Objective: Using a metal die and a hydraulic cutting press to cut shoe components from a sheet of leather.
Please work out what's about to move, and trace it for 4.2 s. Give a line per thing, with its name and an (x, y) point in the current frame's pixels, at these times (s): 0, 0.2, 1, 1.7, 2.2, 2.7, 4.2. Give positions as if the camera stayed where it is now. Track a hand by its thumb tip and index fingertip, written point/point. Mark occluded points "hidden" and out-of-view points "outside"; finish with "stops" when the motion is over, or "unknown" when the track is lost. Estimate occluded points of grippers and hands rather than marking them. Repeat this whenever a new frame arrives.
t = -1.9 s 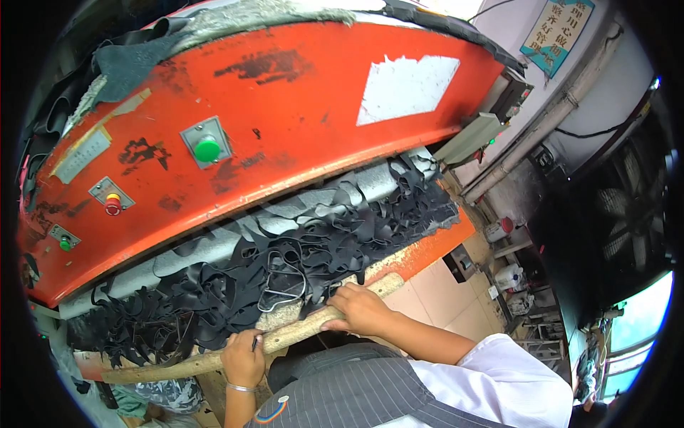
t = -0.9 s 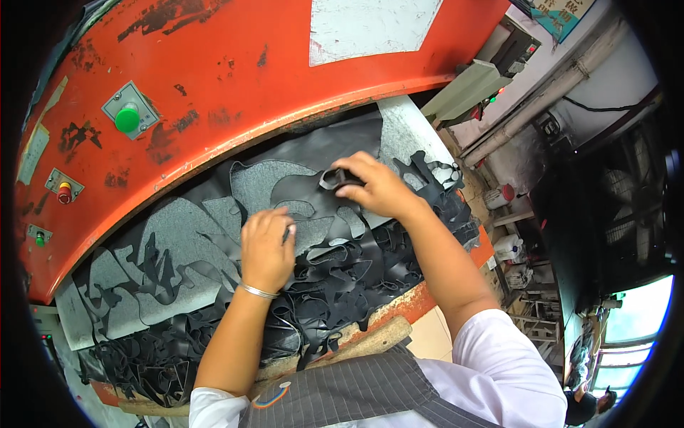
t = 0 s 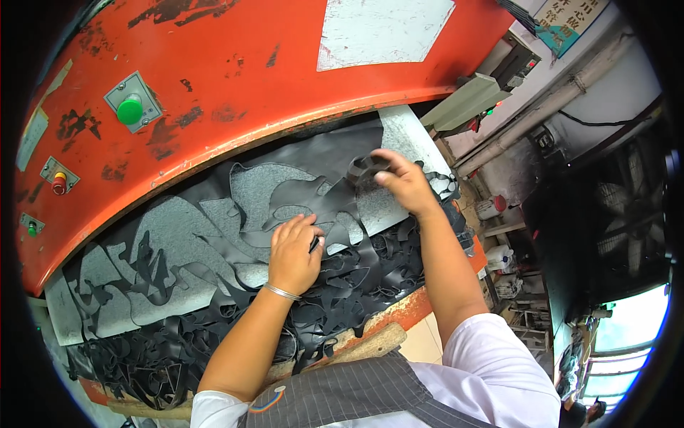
small oval metal die: (369, 169) (391, 182) (326, 216) (321, 217) (310, 267) hidden (274, 216)
small black pick tool: (314, 244) hidden hidden hidden hidden hidden (259, 248)
left hand: (321, 243)/(320, 234) (322, 228)/(325, 218) (303, 253)/(306, 243) (305, 256)/(304, 245) (64, 308)/(70, 302) (184, 382)/(182, 381) (268, 247)/(264, 232)
right hand: (376, 180)/(372, 158) (395, 191)/(397, 170) (326, 196)/(332, 185) (331, 230)/(331, 194) (239, 297)/(236, 246) (283, 362)/(299, 343) (287, 220)/(273, 196)

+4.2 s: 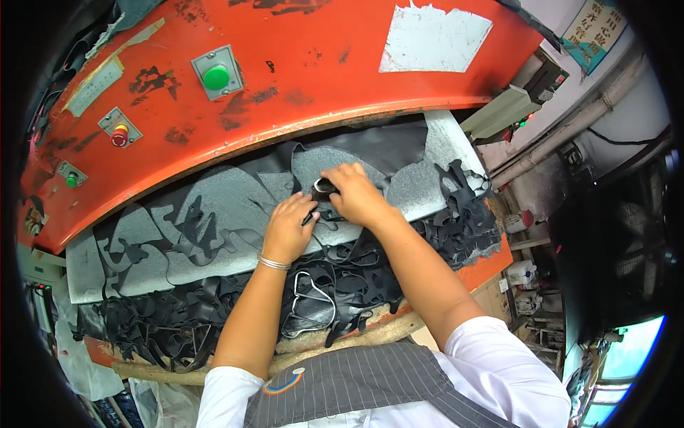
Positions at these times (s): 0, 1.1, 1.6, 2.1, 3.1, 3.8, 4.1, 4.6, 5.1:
small oval metal die: (326, 188) hidden hidden (331, 205) (407, 358) outside (301, 404) (413, 280) (413, 280)
sliding press table with wooden handle: (283, 265) (283, 265) (268, 257) (296, 269) stops
small black pick tool: (308, 217) (84, 278) (272, 367) (260, 339) hidden hidden hidden hidden hidden
stack of cut black leather pieces: hidden hidden hidden hidden (383, 361) outside hidden hidden hidden
left hand: (316, 216)/(315, 203) (81, 275)/(75, 265) (278, 365)/(274, 360) (271, 333)/(268, 328) (392, 372)/(382, 354) outside outside (226, 414)/(222, 407) (325, 340)/(297, 320)
right hand: (338, 194)/(328, 170) (225, 209)/(244, 172) (336, 363)/(351, 337) (337, 230)/(356, 202) (406, 366)/(404, 341) outside (315, 400)/(307, 398) (410, 286)/(411, 271) (435, 243)/(436, 228)

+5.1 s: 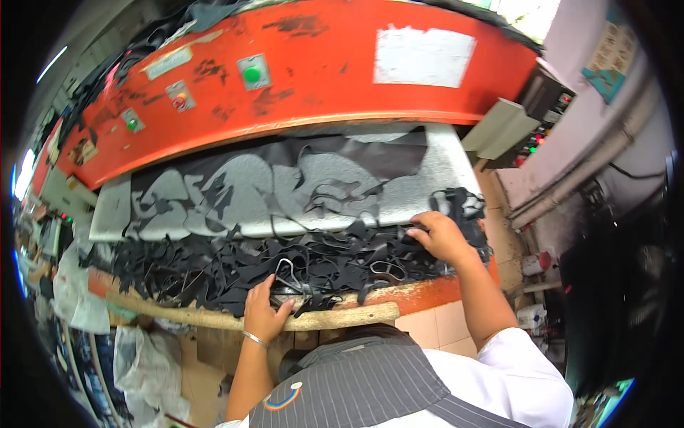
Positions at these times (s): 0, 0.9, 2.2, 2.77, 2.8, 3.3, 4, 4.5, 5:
large bell-shaped metal die: (286, 282) (286, 282) (375, 155) (376, 151) (375, 152) (368, 151) hidden hidden (370, 141)
black leather sheet with cut-outs: (278, 182) (278, 182) (278, 182) (278, 182) (278, 182) (276, 177) (263, 203) stops
sliding press table with wooden handle: (283, 241) (283, 241) (283, 241) (283, 241) (283, 241) (283, 241) (283, 241) (286, 245) (297, 252)
left hand: (289, 304)/(270, 279) (186, 290)/(185, 287) (365, 188)/(359, 174) (350, 169)/(345, 152) (350, 168)/(344, 152) (340, 169)/(334, 150) (126, 187)/(117, 174) (286, 316)/(285, 308) (315, 264)/(307, 263)
right hand: (408, 235)/(411, 223) (338, 277)/(327, 268) (385, 156)/(383, 153) (388, 183)/(397, 136) (387, 182)/(398, 135) (382, 178)/(402, 135) (247, 152)/(264, 129) (335, 326)/(334, 303) (359, 261)/(361, 254)

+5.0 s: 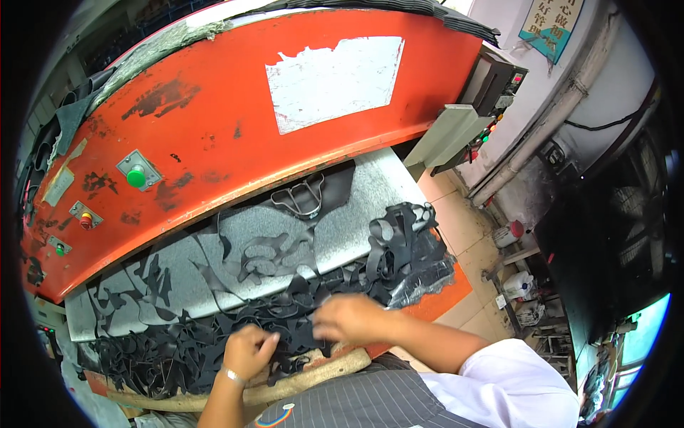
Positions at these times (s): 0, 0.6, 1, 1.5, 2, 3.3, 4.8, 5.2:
small oval metal die: (352, 329) (352, 329) (352, 329) (352, 329) hidden (344, 212) (341, 198) (375, 188)
large bell-shaped metal die: (299, 198) (306, 176) (395, 193) (402, 198) (281, 340) (275, 341) stops
black leather sheet with cut-outs: (214, 246) (222, 227) (223, 231) (224, 249) stops
left hand: (279, 341)/(272, 340) (314, 250)/(305, 246) (317, 254)/(307, 243) (236, 336)/(233, 335) (306, 362)/(280, 341) (262, 369)/(249, 337) (247, 385)/(243, 383) (246, 380)/(242, 385)
right hand: (321, 332)/(321, 322) (325, 177)/(332, 177) (406, 215)/(410, 207) (417, 210)/(417, 203) (334, 353)/(317, 336) (337, 227)/(346, 200) (331, 199)/(348, 197) (370, 185)/(382, 189)

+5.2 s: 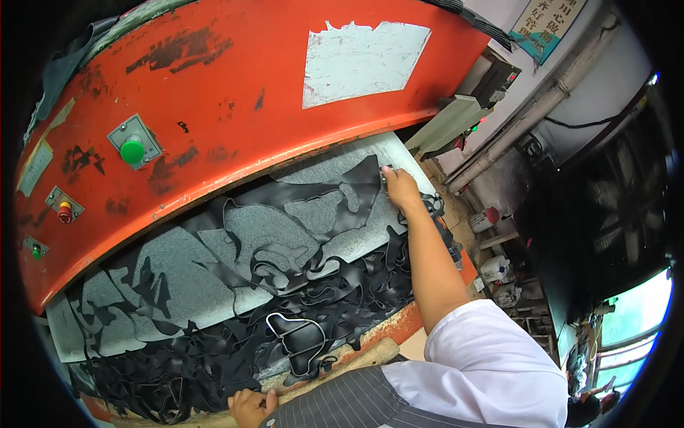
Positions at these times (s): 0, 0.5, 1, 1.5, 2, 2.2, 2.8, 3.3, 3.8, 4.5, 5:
small oval metal die: (385, 174) (361, 174) (363, 196) (370, 194) (374, 192) (366, 177) (357, 177) (347, 181) (390, 177) (291, 204) (281, 227)
black leather sheet with cut-outs: (219, 235) (219, 235) (219, 235) (219, 235) (219, 235) (219, 235) (210, 232) (215, 230) (221, 234) (197, 268) (197, 268)
sliding press table with wooden handle: (256, 305) (256, 305) (256, 305) (256, 305) (241, 296) (243, 306) (256, 312) stops
left hand: (271, 392)/(266, 398) (272, 393)/(268, 396) (84, 292)/(74, 291) (128, 351)/(123, 342) (284, 402)/(281, 399) (286, 401)/(282, 402) (253, 233)/(249, 214) (294, 225)/(297, 215) (321, 239)/(320, 235) (276, 246)/(263, 224) (70, 276)/(58, 287)
right hand: (379, 170)/(387, 174) (357, 185)/(371, 174) (208, 232)/(227, 179) (188, 263)/(202, 236) (372, 181)/(375, 183) (364, 169)/(373, 170) (353, 170)/(368, 168) (353, 169)/(367, 167) (378, 189)/(381, 170) (305, 216)/(296, 191) (208, 248)/(207, 203)

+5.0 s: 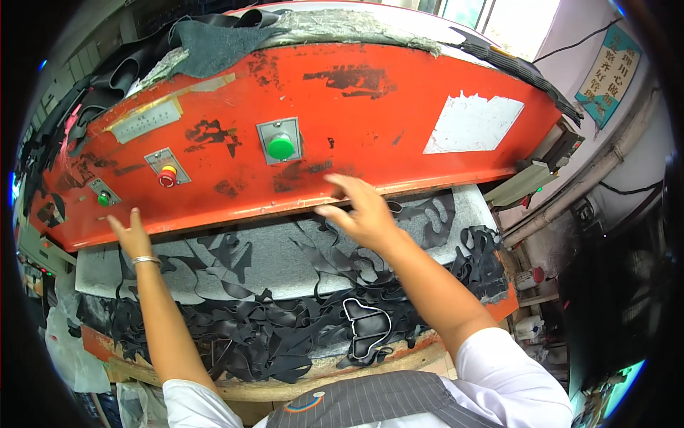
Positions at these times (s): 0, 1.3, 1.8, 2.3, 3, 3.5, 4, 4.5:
small oval metal die: (391, 208) (393, 224) (391, 211) (398, 212) (383, 247) (413, 233) (331, 372) (317, 366)
large bell-shaped metal die: (368, 326) (368, 326) (368, 326) (368, 326) (368, 326) (368, 326) (368, 326) (351, 335)
black leather sheet with cut-outs: (283, 241) (283, 241) (283, 241) (261, 217) (276, 223) (281, 229) (257, 246) (257, 246)
sliding press table with wooden handle: (294, 302) (275, 286) (285, 298) stops
left hand: (134, 206)/(111, 211) (331, 391)/(321, 391) (194, 307)/(192, 309) (182, 253)/(183, 234) (302, 277)/(299, 255) (305, 313)/(300, 304) (194, 344)/(188, 334) (211, 375)/(199, 365)
right hand: (324, 211)/(333, 176) (388, 231)/(399, 207) (382, 214)/(393, 208) (394, 221)/(411, 213) (381, 257)/(391, 240) (411, 245)/(419, 226) (338, 380)/(329, 360) (351, 345)/(349, 317)

